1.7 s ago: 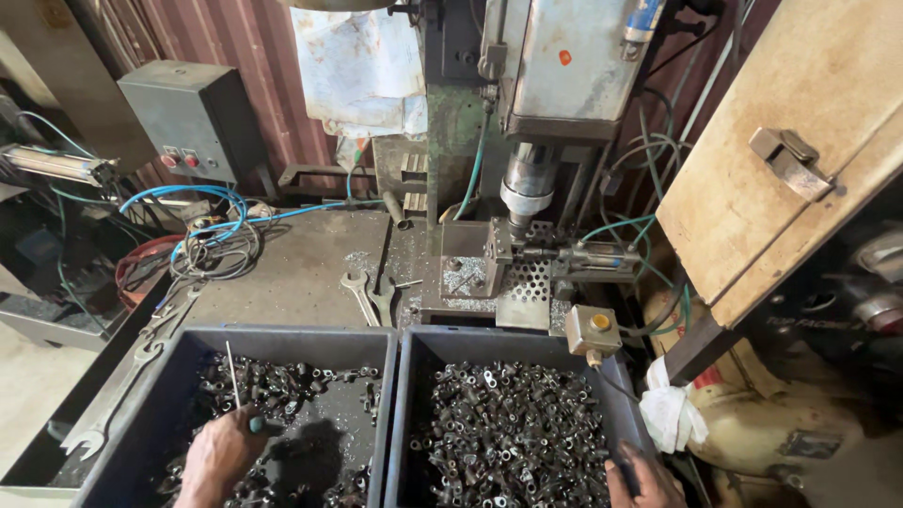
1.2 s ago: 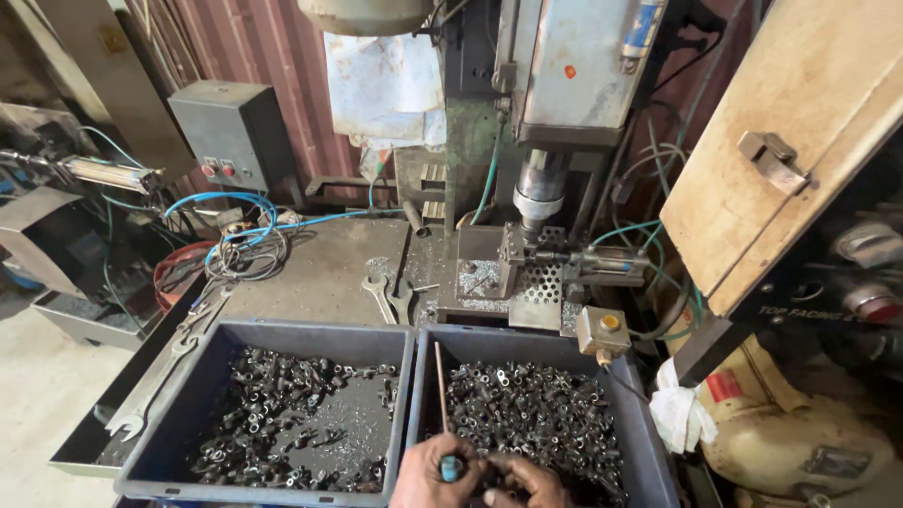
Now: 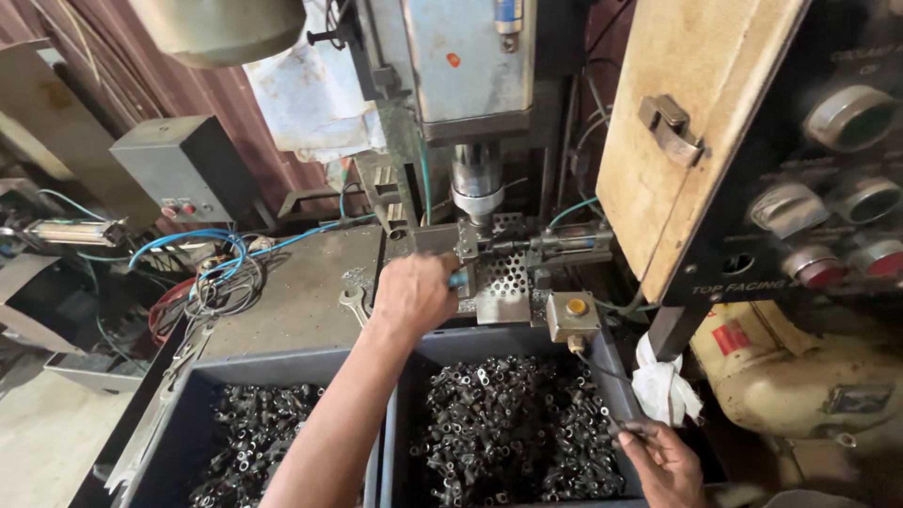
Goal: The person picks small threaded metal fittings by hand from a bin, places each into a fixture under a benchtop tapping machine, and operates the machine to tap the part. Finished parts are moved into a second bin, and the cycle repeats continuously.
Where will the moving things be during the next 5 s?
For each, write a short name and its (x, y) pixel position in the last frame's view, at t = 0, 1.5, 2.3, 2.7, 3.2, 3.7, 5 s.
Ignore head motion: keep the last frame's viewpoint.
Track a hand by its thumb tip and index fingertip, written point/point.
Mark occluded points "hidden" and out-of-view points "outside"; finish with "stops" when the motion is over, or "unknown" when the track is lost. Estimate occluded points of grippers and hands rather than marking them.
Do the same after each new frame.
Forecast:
teal-handled screwdriver: (456, 278) (466, 495) (473, 502) (458, 480) (256, 434) hidden (393, 470)
small dark metal fitting: (631, 428) (509, 274) hidden hidden hidden hidden hidden
left hand: (449, 282)/(450, 277) (464, 492)/(462, 453) (469, 493)/(467, 457) (460, 478)/(453, 440) (260, 443)/(260, 425) (266, 468)/(264, 480) (421, 465)/(424, 456)
right hand: (623, 434)/(624, 419) (516, 269)/(519, 267) (547, 315)/(555, 288) (578, 320)/(591, 293) (628, 441)/(652, 408) (623, 451)/(636, 425) (448, 479)/(434, 439)

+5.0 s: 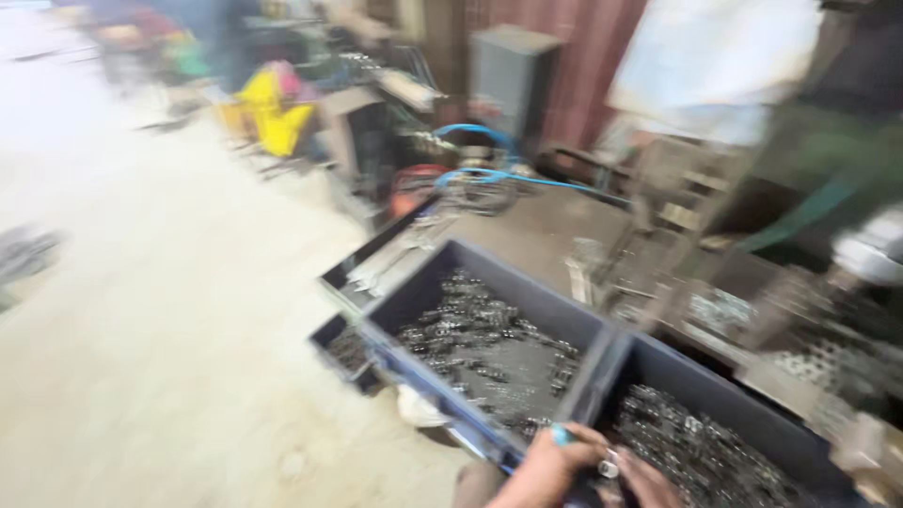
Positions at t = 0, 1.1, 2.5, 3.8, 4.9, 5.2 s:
teal-handled screwdriver: (564, 436) (639, 448) (778, 336) outside (555, 396) (475, 323)
small dark metal fitting: (608, 467) hidden outside (798, 344) hidden hidden
left hand: (594, 454)/(599, 449) (617, 482)/(629, 450) (758, 318)/(753, 322) outside/(603, 466) (578, 408)/(584, 382) (479, 329)/(484, 312)
right hand: (597, 483)/(611, 442) (587, 450)/(592, 425) outside (821, 335)/(827, 338) (866, 488)/outside outside

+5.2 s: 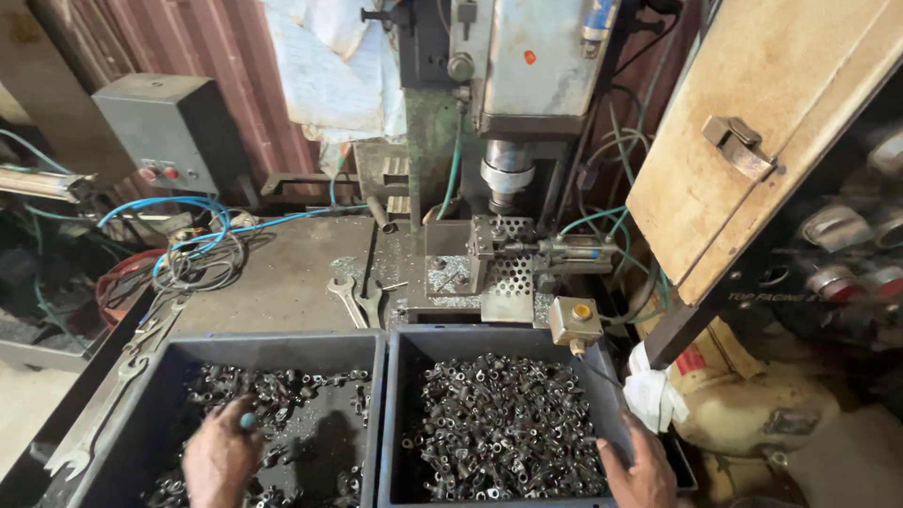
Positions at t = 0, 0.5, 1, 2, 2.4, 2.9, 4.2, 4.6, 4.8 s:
teal-handled screwdriver: (248, 418) hidden hidden (364, 447) (425, 473) (445, 493) (490, 275) (422, 395) (439, 494)
small dark metal fitting: hidden hidden hidden (421, 455) (484, 475) (523, 448) (573, 440) (580, 422) (538, 351)
left hand: (256, 421)/(254, 398) (227, 437)/(228, 426) (226, 432)/(231, 413) (394, 438)/(398, 431) (455, 462)/(459, 459) (467, 486)/(466, 476) (470, 271)/(471, 273) (433, 396)/(436, 384) (438, 498)/(449, 462)
right hand: (601, 438)/(625, 406) (603, 456)/(618, 433) (600, 457)/(615, 435) (502, 472)/(507, 432) (477, 491)/(482, 450) (531, 452)/(526, 432) (578, 459)/(581, 438) (590, 426)/(585, 415) (554, 360)/(550, 351)

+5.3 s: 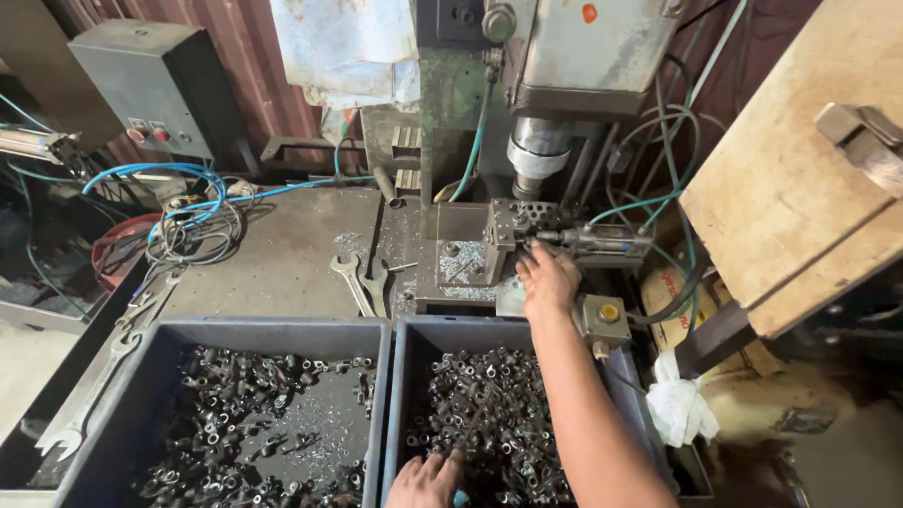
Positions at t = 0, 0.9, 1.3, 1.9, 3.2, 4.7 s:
teal-handled screwdriver: (460, 495) (459, 469) (314, 372) (295, 399) (498, 442) (466, 282)
small dark metal fitting: hidden hidden hidden hidden (512, 449) (624, 426)
left hand: (451, 477)/(456, 443) (458, 475)/(460, 433) (323, 385)/(325, 365) (304, 425)/(301, 434) (488, 476)/(501, 456) (464, 288)/(467, 277)
right hand: (536, 240)/(540, 240) (595, 314)/(608, 301) (609, 418)/(628, 384) (604, 449)/(616, 427) (521, 439)/(507, 428) (618, 436)/(621, 427)

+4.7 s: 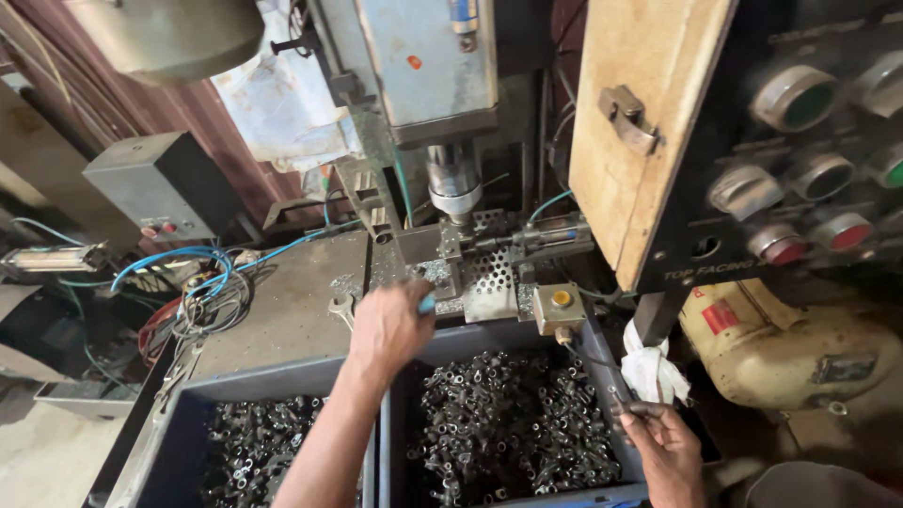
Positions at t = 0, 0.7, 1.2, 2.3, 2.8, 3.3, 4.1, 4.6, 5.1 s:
teal-handled screwdriver: (427, 301) (466, 265) (421, 339) (446, 459) (440, 452) (345, 419) (346, 392) (326, 392) (457, 476)
small dark metal fitting: (631, 408) (619, 415) (634, 389) (492, 258) hidden hidden hidden hidden hidden
left hand: (426, 306)/(429, 296) (452, 272)/(449, 269) (435, 345)/(431, 340) (447, 463)/(449, 435) (445, 454)/(445, 431) (369, 411)/(361, 393) (354, 402)/(353, 403) (346, 413)/(348, 417) (460, 481)/(464, 465)
right hand: (626, 419)/(628, 409) (620, 432)/(622, 418) (626, 397)/(625, 387) (492, 269)/(500, 245) (548, 303)/(557, 277) (589, 356)/(609, 308) (627, 440)/(638, 418) (619, 434)/(637, 404) (509, 466)/(500, 437)

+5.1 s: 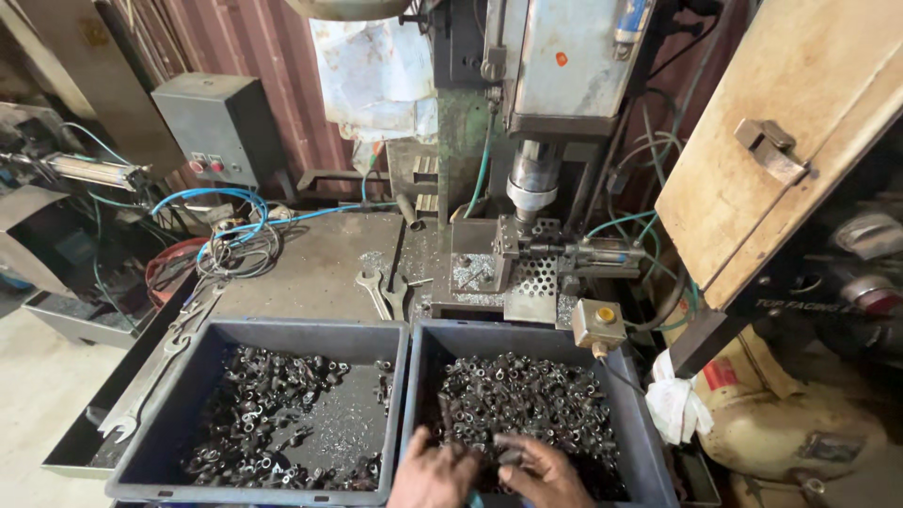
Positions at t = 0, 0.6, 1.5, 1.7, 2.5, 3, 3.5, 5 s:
teal-handled screwdriver: (460, 468) (497, 472) (463, 425) (463, 449) (461, 358) (461, 298) (461, 482) (426, 448)
small dark metal fitting: (505, 457) (514, 484) (640, 428) (642, 431) (624, 443) (625, 440) (550, 309) hidden
left hand: (462, 475)/(468, 460) (495, 498)/(500, 493) (459, 477)/(453, 420) (453, 480)/(464, 427) (502, 261)/(497, 272) (476, 303)/(469, 304) (457, 487)/(466, 448) (441, 437)/(435, 412)
right hand: (509, 471)/(503, 442) (521, 494)/(518, 480) (631, 438)/(639, 422) (637, 440)/(644, 427) (621, 455)/(625, 443) (624, 451)/(627, 437) (556, 313)/(557, 305) (604, 366)/(628, 328)

